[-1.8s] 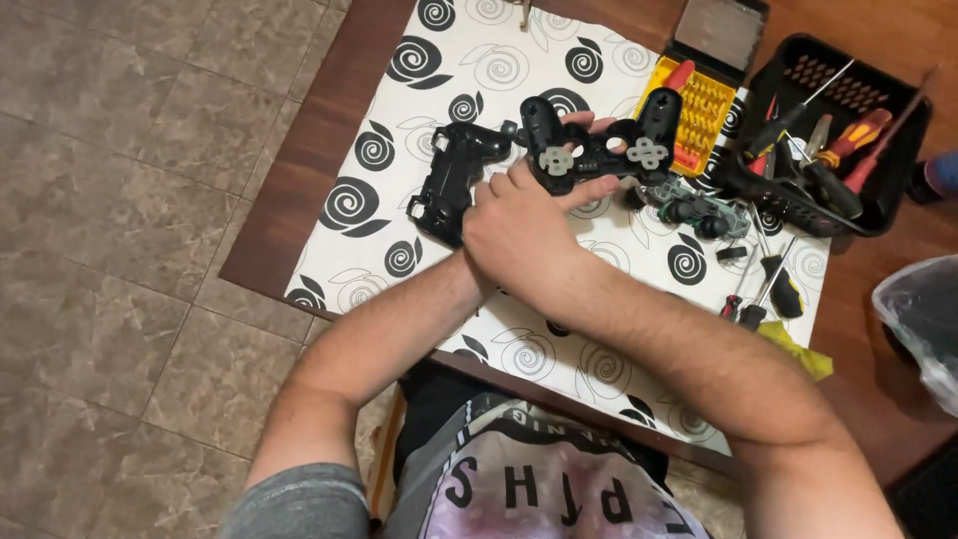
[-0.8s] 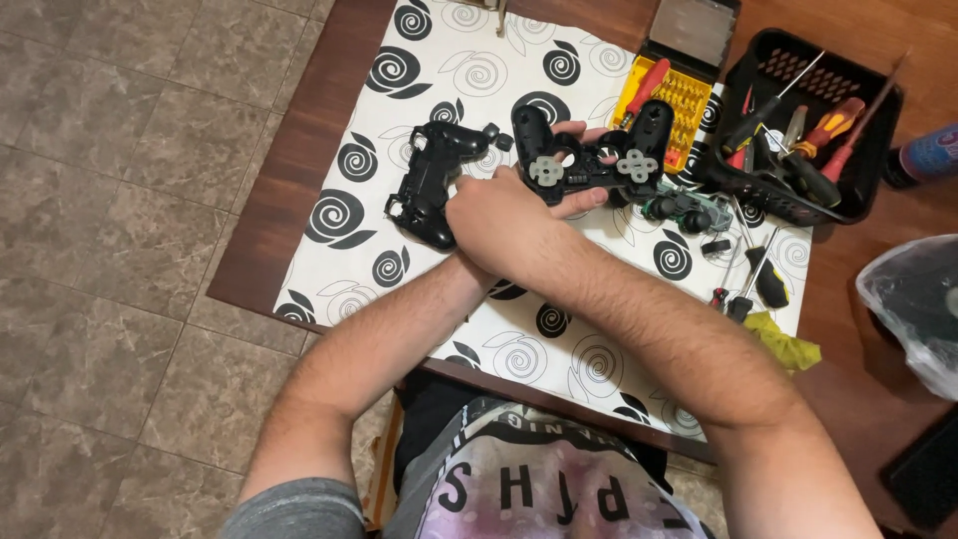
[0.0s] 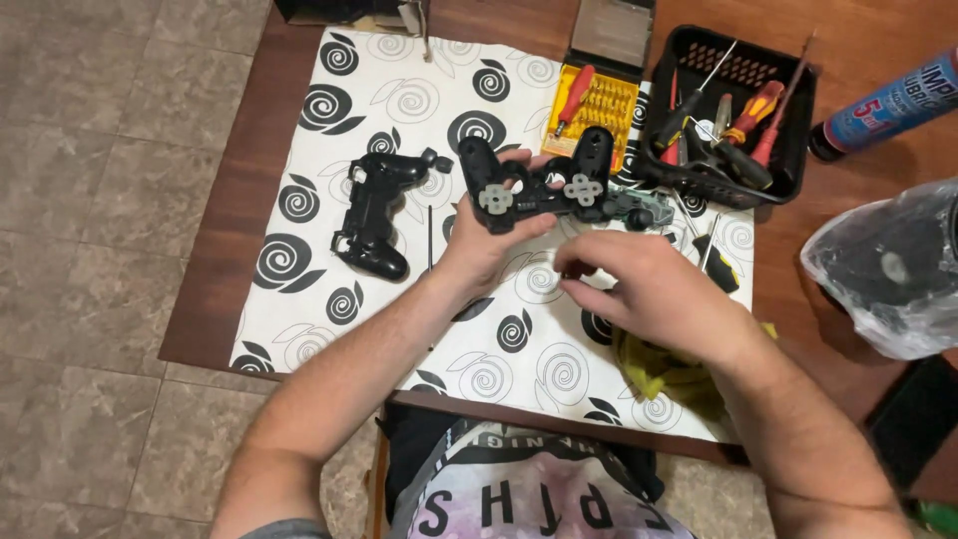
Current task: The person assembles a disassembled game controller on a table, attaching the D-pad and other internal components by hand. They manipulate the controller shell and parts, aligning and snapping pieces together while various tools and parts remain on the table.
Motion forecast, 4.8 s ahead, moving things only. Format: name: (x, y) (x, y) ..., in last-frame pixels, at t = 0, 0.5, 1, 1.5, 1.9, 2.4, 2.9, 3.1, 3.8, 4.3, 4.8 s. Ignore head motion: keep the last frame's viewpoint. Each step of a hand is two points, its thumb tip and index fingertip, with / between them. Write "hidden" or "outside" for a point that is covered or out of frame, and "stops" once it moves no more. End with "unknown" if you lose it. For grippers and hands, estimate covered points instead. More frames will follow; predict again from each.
black controller front shell with grey pads: (537, 189) (526, 201) stops
left hand: (556, 222)/(526, 152) (559, 233)/(528, 161) (555, 239)/(526, 164) (554, 237)/(529, 164) (556, 243)/(529, 168) (555, 239)/(527, 165) (556, 238)/(525, 166) (552, 235)/(526, 166) (564, 242)/(537, 174) stops
right hand: (568, 287)/(557, 274) (548, 221)/(554, 201) (533, 243)/(537, 209) (535, 239)/(535, 219) (531, 233)/(529, 228) (527, 230)/(517, 218) (520, 240)/(504, 238) (517, 242)/(503, 249) (518, 240)/(505, 242) stops

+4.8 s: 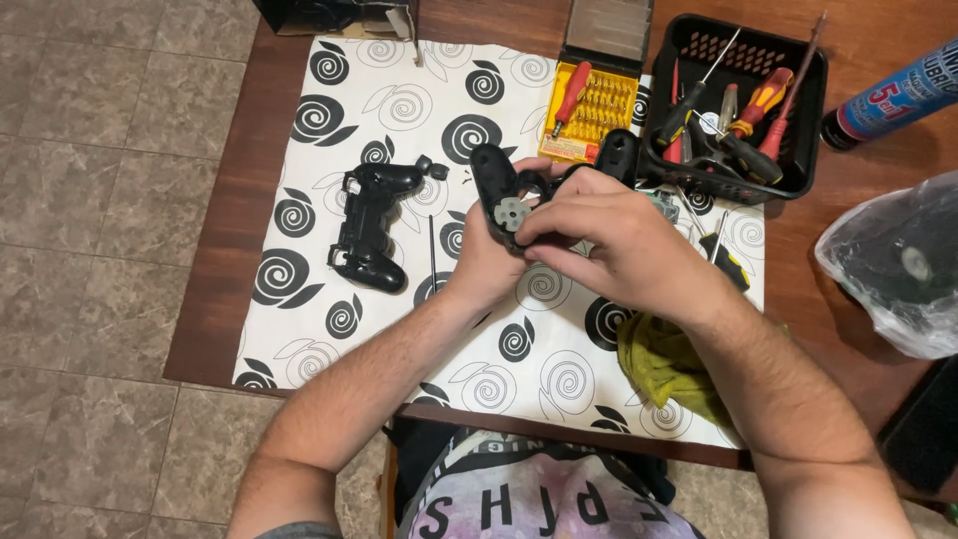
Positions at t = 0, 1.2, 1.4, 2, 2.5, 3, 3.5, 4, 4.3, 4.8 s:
black controller front shell with grey pads: (536, 195) (527, 200) (522, 197) (519, 199) (521, 199) (518, 198) (522, 200) (521, 199) (521, 199) (562, 207)
left hand: (577, 236)/(547, 157) (580, 243)/(552, 164) (589, 245)/(557, 166) (577, 234)/(557, 161) (576, 236)/(556, 160) (575, 235)/(558, 158) (570, 235)/(557, 168) (572, 237)/(558, 175) (574, 238)/(558, 178) (579, 241)/(558, 165)
right hand: (532, 241)/(520, 240) (536, 239)/(529, 213) (534, 249)/(526, 216) (534, 262)/(520, 221) (532, 260)/(527, 228) (532, 268)/(522, 224) (529, 267)/(514, 233) (528, 268)/(513, 235) (528, 268)/(514, 233) (630, 277)/(642, 101)

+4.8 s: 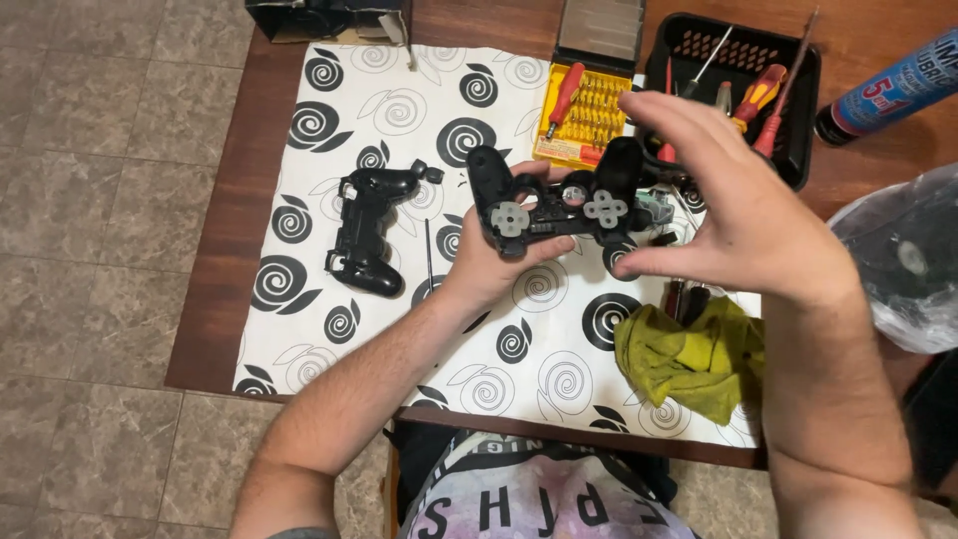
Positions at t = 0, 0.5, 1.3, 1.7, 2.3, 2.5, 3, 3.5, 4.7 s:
black controller front shell with grey pads: (555, 208) (592, 226) (585, 230) (585, 229) (582, 225) (581, 226) (579, 224) (585, 238) (604, 332)
left hand: (573, 242)/(550, 167) (581, 261)/(562, 184) (570, 262)/(552, 187) (570, 262)/(550, 186) (568, 259)/(548, 186) (568, 260)/(548, 185) (567, 258)/(546, 184) (565, 270)/(553, 192) (553, 364)/(607, 290)
right hand: (623, 277)/(630, 102) (606, 291)/(638, 139) (606, 282)/(622, 236) (612, 268)/(619, 245) (609, 265)/(623, 252) (610, 264)/(625, 249) (609, 272)/(619, 234) (650, 255)/(643, 157) (568, 236)/(553, 231)

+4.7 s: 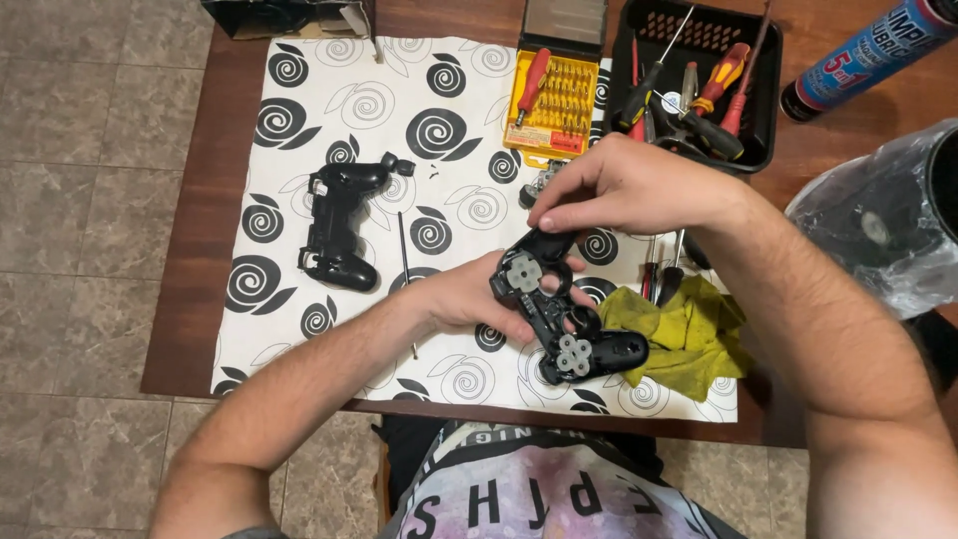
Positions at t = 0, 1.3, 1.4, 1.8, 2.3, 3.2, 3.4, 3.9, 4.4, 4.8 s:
black controller front shell with grey pads: (557, 310) (521, 257) (520, 258) (516, 263) stops
left hand: (529, 350)/(581, 274) (453, 278)/(451, 252) (451, 274)/(453, 250) (450, 269)/(454, 246) (453, 269)/(455, 246) (483, 153)/(486, 144) (462, 163)/(466, 161) (539, 292)/(533, 267) (547, 308)/(531, 266) (549, 315)/(537, 263)
right hand: (538, 222)/(523, 218) (596, 278)/(598, 262) (593, 281)/(596, 266) (587, 296)/(591, 276) (590, 302)/(592, 278) (606, 260)/(603, 249) (601, 274)/(599, 267) (602, 276)/(579, 260) (604, 283)/(573, 261) (603, 284)/(571, 261)

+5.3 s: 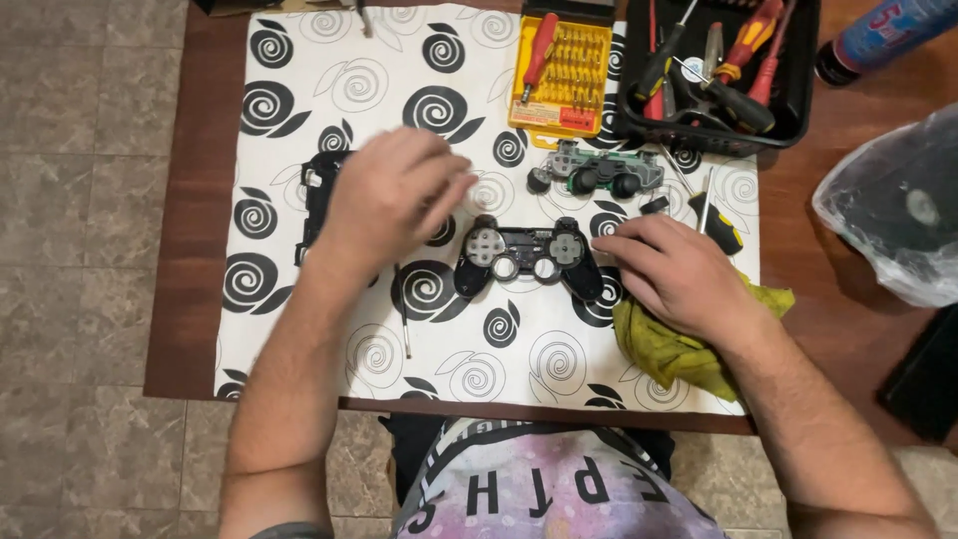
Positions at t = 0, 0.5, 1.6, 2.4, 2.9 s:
small black trigger buttons: (395, 152) (395, 152) hidden hidden (463, 173)
left hand: (471, 181)/(466, 171) (387, 125)/(384, 124) (395, 167)/(407, 155) (436, 181)/(453, 175) (457, 197)/(478, 192)

